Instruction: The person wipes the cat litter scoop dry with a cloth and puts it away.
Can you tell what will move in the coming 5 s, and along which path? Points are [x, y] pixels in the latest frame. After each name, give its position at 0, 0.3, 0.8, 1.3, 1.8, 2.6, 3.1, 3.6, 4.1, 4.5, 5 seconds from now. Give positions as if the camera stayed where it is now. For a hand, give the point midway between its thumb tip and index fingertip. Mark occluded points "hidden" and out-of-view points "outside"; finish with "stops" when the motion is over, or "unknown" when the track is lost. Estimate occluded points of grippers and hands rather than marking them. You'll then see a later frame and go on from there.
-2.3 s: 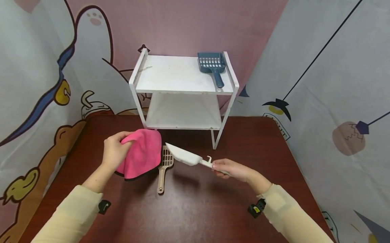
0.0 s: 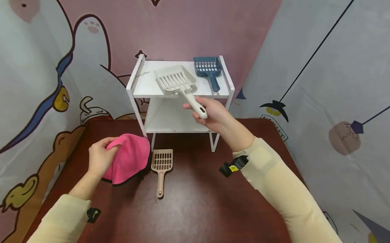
white litter scoop: [180, 86] [183, 84] [183, 83] [182, 78] [181, 74] [181, 73] [181, 70] stops
left hand: [124, 142] [125, 141] [123, 143] [120, 145] [120, 145] [124, 146] [122, 147] stops
right hand: [197, 97] [192, 95] [189, 107] [186, 97] [181, 92] [179, 100] [183, 97] [182, 136] [178, 160] [173, 171] [170, 175]

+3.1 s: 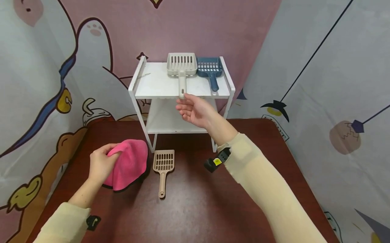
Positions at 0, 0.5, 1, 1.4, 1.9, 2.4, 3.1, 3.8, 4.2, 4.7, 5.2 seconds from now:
pink cloth: [128, 163] [127, 163] [127, 164] [128, 164] [127, 165] [125, 164] [128, 162] [141, 160] [148, 163] [154, 167] [156, 171]
peach litter scoop: [163, 168] [163, 168] [163, 168] [163, 168] [163, 168] [165, 166] [173, 164] [178, 162] [175, 164] stops
left hand: [124, 148] [124, 148] [124, 149] [125, 150] [124, 150] [121, 150] [125, 147] [140, 145] [152, 147] [169, 162] [172, 171]
right hand: [184, 98] [184, 136] [179, 161] [175, 171] [171, 175] [171, 173] [187, 169] [195, 168] [193, 169] [191, 169] [190, 169]

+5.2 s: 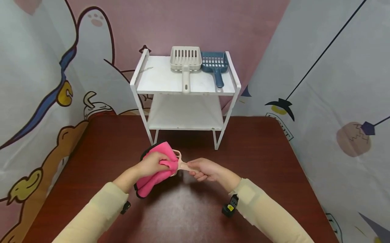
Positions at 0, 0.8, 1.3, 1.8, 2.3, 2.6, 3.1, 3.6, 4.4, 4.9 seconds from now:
pink cloth: [157, 169] [143, 162] [158, 165] [154, 162] [143, 161] [143, 162] [154, 159] [160, 155] [161, 153] [164, 151]
left hand: [174, 169] [152, 146] [176, 160] [164, 151] [147, 145] [145, 145] [158, 147] [175, 156] [167, 150] [177, 160]
right hand: [191, 167] [196, 171] [188, 170] [191, 168] [197, 168] [198, 170] [196, 170] [192, 174] stops

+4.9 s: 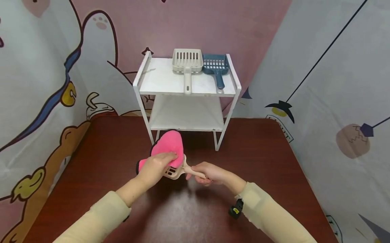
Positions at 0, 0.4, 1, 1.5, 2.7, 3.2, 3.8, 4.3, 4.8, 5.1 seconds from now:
pink cloth: [166, 151] [163, 155] [165, 157] [153, 166] [145, 160] [140, 159] [139, 160] stops
peach litter scoop: [180, 167] [181, 166] [185, 163] [186, 160] [182, 158] [179, 156] [174, 142] [165, 113] [159, 95] [160, 91]
left hand: [178, 160] [166, 155] [177, 165] [159, 156] [140, 146] [134, 144] [132, 145] [132, 146] stops
right hand: [194, 175] [198, 174] [198, 170] [201, 168] [201, 168] [200, 166] [198, 151] [191, 124] [181, 109] [179, 105]

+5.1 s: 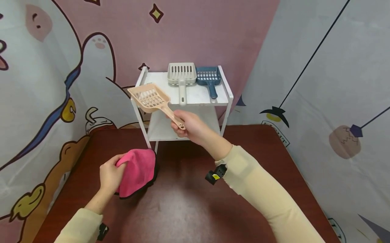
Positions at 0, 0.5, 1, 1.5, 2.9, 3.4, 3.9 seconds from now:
peach litter scoop: [156, 103] [158, 96] [154, 89] [154, 83] [154, 78] stops
left hand: [129, 159] [129, 160] [129, 161] [129, 162] [130, 163] [132, 163] [137, 160]
right hand: [174, 115] [169, 106] [161, 98] [159, 90] [155, 96] [156, 94] [166, 100]

